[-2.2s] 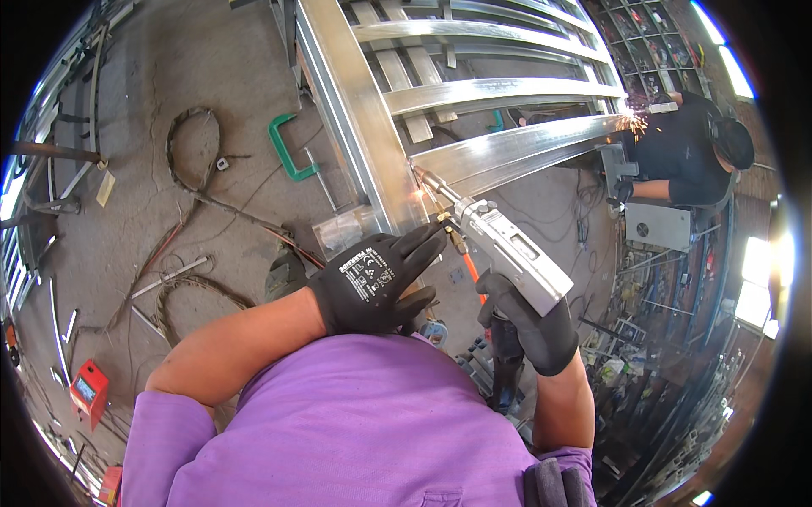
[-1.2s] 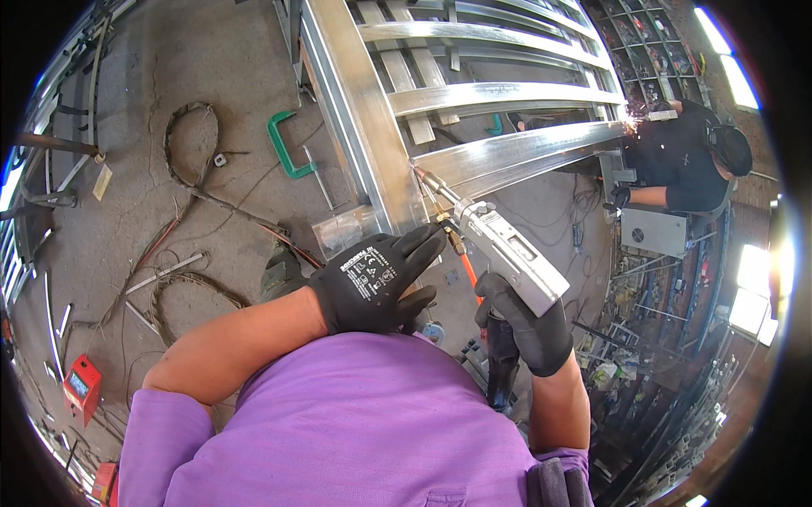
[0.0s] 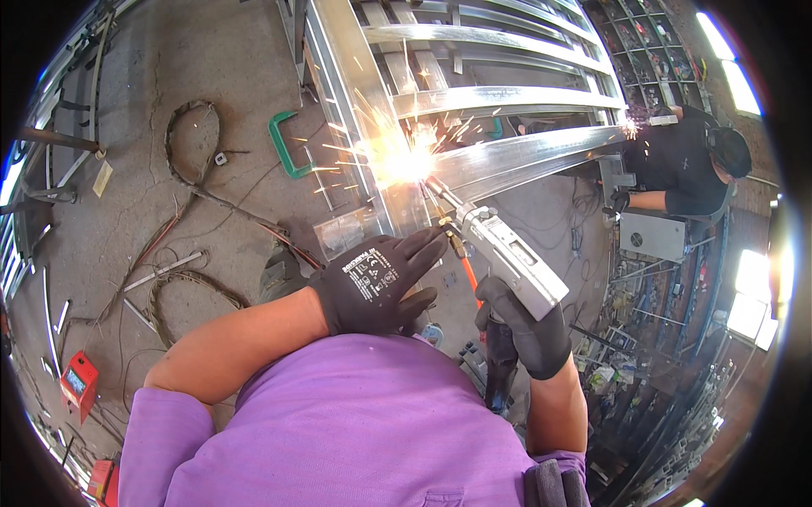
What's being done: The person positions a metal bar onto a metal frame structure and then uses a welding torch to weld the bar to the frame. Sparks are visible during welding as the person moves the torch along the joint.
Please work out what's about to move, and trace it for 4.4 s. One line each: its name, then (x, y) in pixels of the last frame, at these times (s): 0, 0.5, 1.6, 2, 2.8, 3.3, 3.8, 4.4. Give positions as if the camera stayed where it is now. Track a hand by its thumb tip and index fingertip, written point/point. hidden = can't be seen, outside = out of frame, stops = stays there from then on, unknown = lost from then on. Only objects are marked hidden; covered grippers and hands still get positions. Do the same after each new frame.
silver handheld welding torch: (514, 260) (514, 261) (515, 263) (516, 264) (517, 265) (517, 267) (517, 268) (523, 274)
right hand: (490, 287)/(485, 292) (492, 287)/(485, 292) (493, 290)/(485, 296) (493, 292)/(486, 294) (492, 294)/(486, 292) (492, 296)/(486, 291) (492, 300)/(486, 291) (500, 301)/(489, 299)

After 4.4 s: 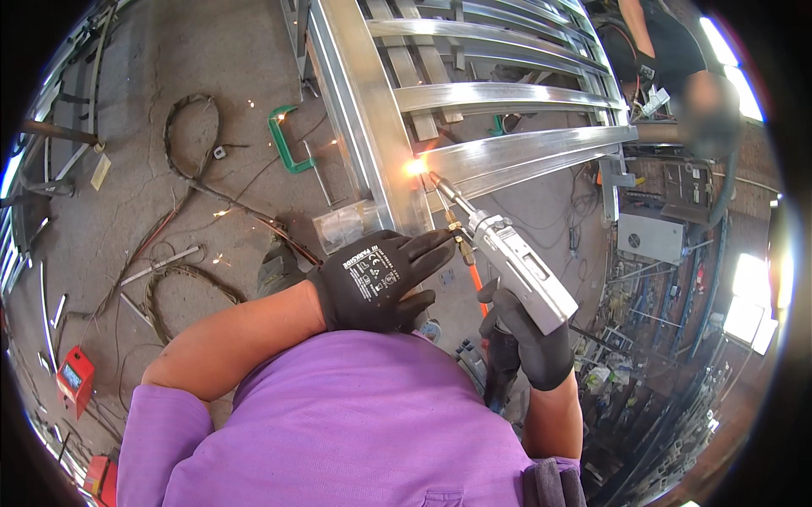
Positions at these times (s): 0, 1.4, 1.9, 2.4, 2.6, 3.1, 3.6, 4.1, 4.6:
silver handheld welding torch: (524, 270) (516, 262) (517, 265) (571, 282) (544, 283) (527, 280) (517, 266) stops
left hand: (427, 294)/(448, 244) (426, 296)/(445, 239) (423, 294)/(448, 240) (447, 279)/(437, 249) (469, 201)/(481, 239) (473, 187)/(477, 227) (460, 204)/(465, 243) (456, 204)/(467, 240) (457, 203)/(465, 246)
right hand: (500, 297)/(489, 295) (490, 289)/(485, 288) (492, 297)/(486, 289) (547, 322)/(538, 302) (519, 317)/(511, 304) (501, 319)/(495, 304) (495, 300)/(486, 295) (495, 296)/(486, 293) (487, 305)/(486, 281)

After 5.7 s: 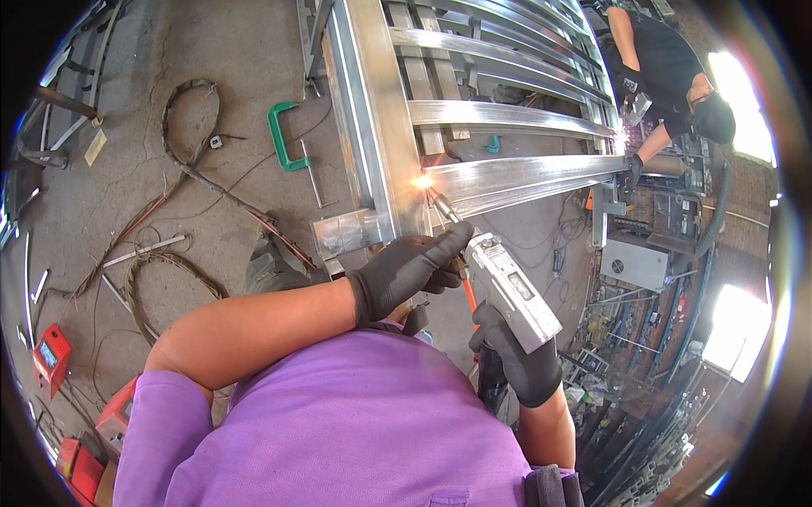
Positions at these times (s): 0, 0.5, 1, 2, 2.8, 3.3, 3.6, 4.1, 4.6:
silver handheld welding torch: (511, 289) (512, 289) (513, 292) (512, 300) (521, 303) (513, 284) (513, 284) (513, 289) (513, 296)

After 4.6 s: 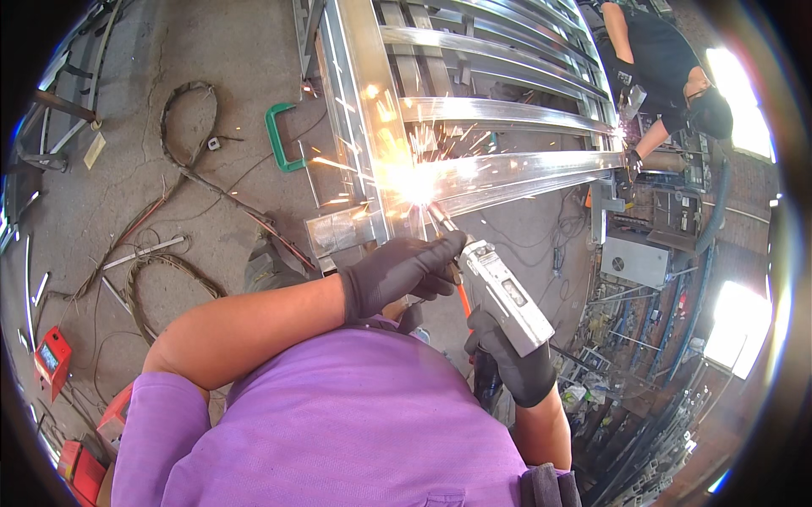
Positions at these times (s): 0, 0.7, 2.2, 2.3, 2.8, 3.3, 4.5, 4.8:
silver handheld welding torch: (506, 294) (506, 301) (507, 279) (507, 281) (508, 287) (507, 293) (508, 275) (507, 275)
left hand: (460, 230)/(455, 277) (461, 237)/(454, 285) (459, 218)/(454, 258) (460, 219)/(454, 260) (462, 227)/(452, 267) (461, 231)/(454, 278) (458, 214)/(453, 257) (456, 213)/(452, 258)
right hand: (480, 332)/(474, 316) (476, 336)/(475, 313) (480, 307)/(476, 296) (480, 310)/(475, 301) (484, 316)/(477, 313) (481, 320)/(476, 320) (480, 308)/(475, 300) (479, 306)/(474, 295)

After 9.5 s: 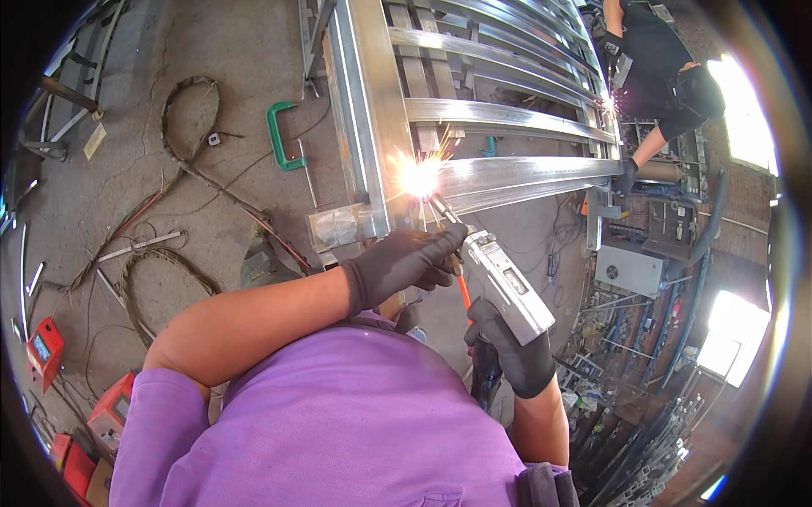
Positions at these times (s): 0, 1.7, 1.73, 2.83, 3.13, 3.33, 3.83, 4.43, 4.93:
silver handheld welding torch: (507, 284) (507, 294) (506, 295) (505, 298) (505, 300) (505, 301) (505, 302) (508, 305) (518, 294)
left hand: (460, 222)/(452, 266) (463, 232)/(454, 276) (463, 233)/(454, 277) (464, 241)/(454, 282) (465, 241)/(453, 285) (466, 243)/(451, 289) (463, 244)/(453, 288) (467, 247)/(454, 290) (460, 250)/(454, 276)
right hand: (481, 312)/(475, 312) (479, 323)/(473, 315) (479, 323)/(474, 315) (477, 329)/(474, 314) (477, 330)/(474, 315) (477, 332)/(473, 319) (476, 336)/(472, 324) (479, 338)/(474, 326) (490, 324)/(482, 316)

